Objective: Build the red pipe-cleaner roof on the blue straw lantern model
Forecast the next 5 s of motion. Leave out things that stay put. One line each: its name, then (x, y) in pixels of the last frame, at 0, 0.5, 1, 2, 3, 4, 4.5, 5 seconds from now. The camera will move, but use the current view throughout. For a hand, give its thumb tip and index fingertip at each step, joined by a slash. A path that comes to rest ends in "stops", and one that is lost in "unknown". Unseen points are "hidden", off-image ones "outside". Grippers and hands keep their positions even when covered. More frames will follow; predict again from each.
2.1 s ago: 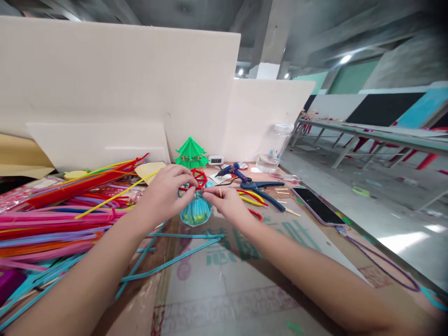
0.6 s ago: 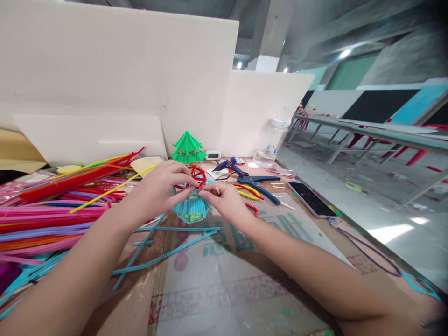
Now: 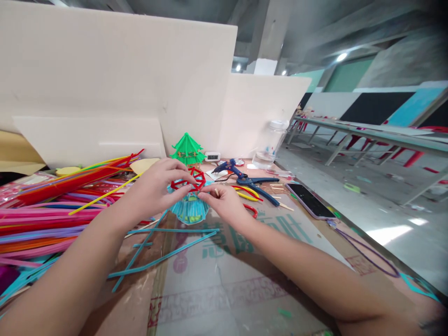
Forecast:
sandpaper sheet: (143, 166) (143, 166) (143, 166) (143, 166) hidden (148, 167) (137, 141) (116, 158)
left hand: (192, 187)/(195, 183) (195, 191)/(199, 190) (194, 189)/(197, 185) (172, 168)/(174, 166) (161, 165)/(162, 170) (138, 172)/(138, 170) (135, 147)/(136, 149) (94, 156)/(84, 147)
right hand: (198, 194)/(198, 198) (199, 194)/(197, 198) (198, 194)/(197, 197) (208, 186)/(209, 190) (216, 179)/(216, 183) (241, 180)/(238, 180) (238, 184)/(236, 187) (238, 185)/(236, 188)

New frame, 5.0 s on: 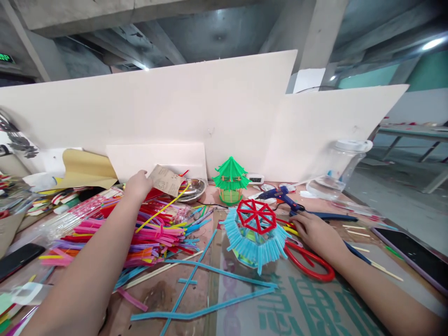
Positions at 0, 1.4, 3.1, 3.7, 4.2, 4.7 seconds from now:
long wooden stick: (165, 268) (165, 268) hidden (170, 242) (201, 279) (281, 254)
sandpaper sheet: (166, 180) (169, 202) stops
left hand: (151, 178)/(145, 170) (186, 194)/(186, 188) unknown
right hand: (293, 221)/(289, 223) (293, 221)/(290, 223) (305, 246)/(301, 238) (310, 271)/(299, 259) (301, 272)/(291, 268) (314, 284)/(293, 276)

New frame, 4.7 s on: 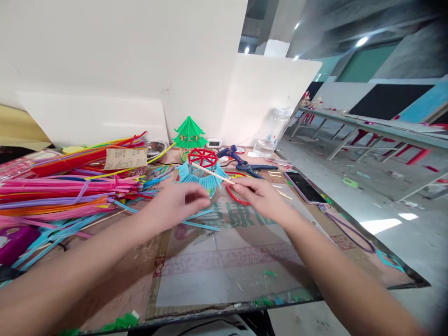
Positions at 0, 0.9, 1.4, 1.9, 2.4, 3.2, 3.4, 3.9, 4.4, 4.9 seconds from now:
long wooden stick: (213, 174) (229, 178) (235, 185) (226, 198) (183, 221) (191, 208) (192, 208) (194, 198) (205, 221) (211, 195)
left hand: (210, 202)/(208, 205) (204, 222)/(205, 205) (224, 206)/(225, 217) (219, 219)/(232, 215) (187, 175)/(199, 171) (190, 179)/(196, 168) (191, 183)/(195, 165) (192, 189)/(194, 189) (195, 182)/(189, 168) (203, 192)/(194, 187)
right hand: (230, 188)/(222, 190) (226, 180)/(225, 185) (234, 179)/(234, 184) (227, 193)/(223, 199) (257, 174)/(256, 168) (239, 188)/(236, 182) (240, 186)/(238, 181) (241, 183)/(239, 180) (241, 182)/(239, 181) (229, 199)/(220, 198)

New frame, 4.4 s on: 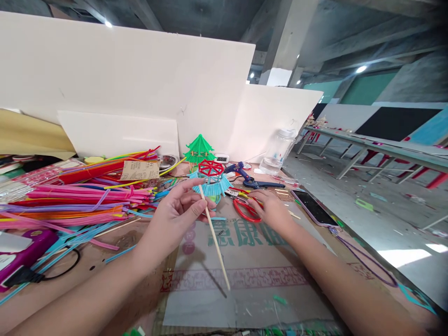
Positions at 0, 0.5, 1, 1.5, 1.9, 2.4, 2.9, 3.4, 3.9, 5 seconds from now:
long wooden stick: (214, 237) (220, 211) (230, 213) (223, 220) (218, 225) (218, 230) (216, 230) (215, 230) (221, 229) (223, 230)
clear plastic triangle ruler: (219, 254) (219, 254) (216, 244) (214, 239) (213, 239) (214, 239) (213, 239) (213, 239) (214, 239) hidden
left hand: (210, 199)/(204, 185) (213, 208)/(205, 202) (209, 236)/(209, 222) (210, 250)/(209, 246) (208, 250)/(206, 242) (207, 254)/(205, 242) (208, 253)/(205, 242) (208, 252)/(205, 239) (206, 249)/(204, 232) unknown
right hand: (249, 199)/(246, 198) (238, 216)/(229, 215) (244, 214)/(235, 215) (241, 216)/(233, 218) (232, 228)/(223, 226) (231, 229)/(222, 230) (231, 229)/(218, 231) (230, 230)/(218, 232) (230, 229)/(224, 232) (233, 230)/(230, 231)

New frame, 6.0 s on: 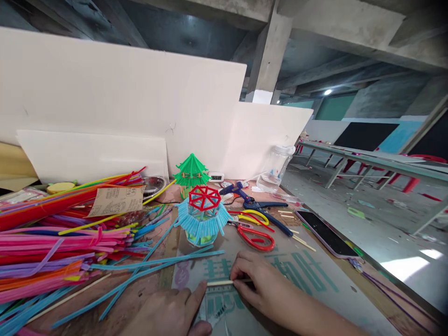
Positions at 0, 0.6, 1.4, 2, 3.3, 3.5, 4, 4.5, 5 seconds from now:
right hand: (238, 277)/(235, 281) (237, 280)/(233, 278) (238, 280)/(233, 280) (237, 280)/(234, 280) (238, 280)/(234, 280) (238, 280)/(234, 280) (230, 280)/(229, 280) stops

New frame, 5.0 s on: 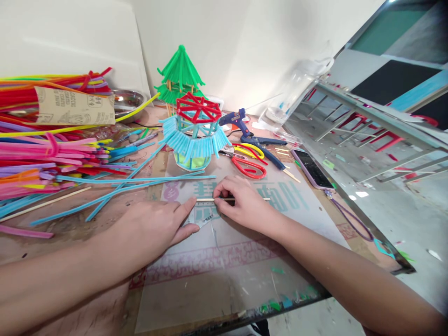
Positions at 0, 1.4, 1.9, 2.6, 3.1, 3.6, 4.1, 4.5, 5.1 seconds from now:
long wooden stick: (220, 200) (217, 199) (217, 199) (218, 195) (224, 131) (347, 6) (244, 122) (231, 124) (257, 131)
green pipe-cleaner pavilion model: (181, 77) (181, 77) (181, 77) (181, 77) (181, 77) (181, 77) (182, 78) (183, 84) (179, 31)
left hand: (191, 224)/(189, 203) (192, 224)/(189, 203) (191, 225)/(191, 202) (193, 208)/(192, 206) (210, 167)/(205, 191) (171, 57)/(165, 78) (169, 66)/(152, 56) (194, 72)/(172, 58) outside
right hand: (220, 200)/(217, 200) (225, 200)/(219, 200) (224, 200)/(219, 200) (229, 192)/(228, 196) (269, 166)/(265, 159) (303, 23)/(269, 80) (240, 115)/(236, 126) (226, 116)/(228, 129) (252, 125)/(253, 133)

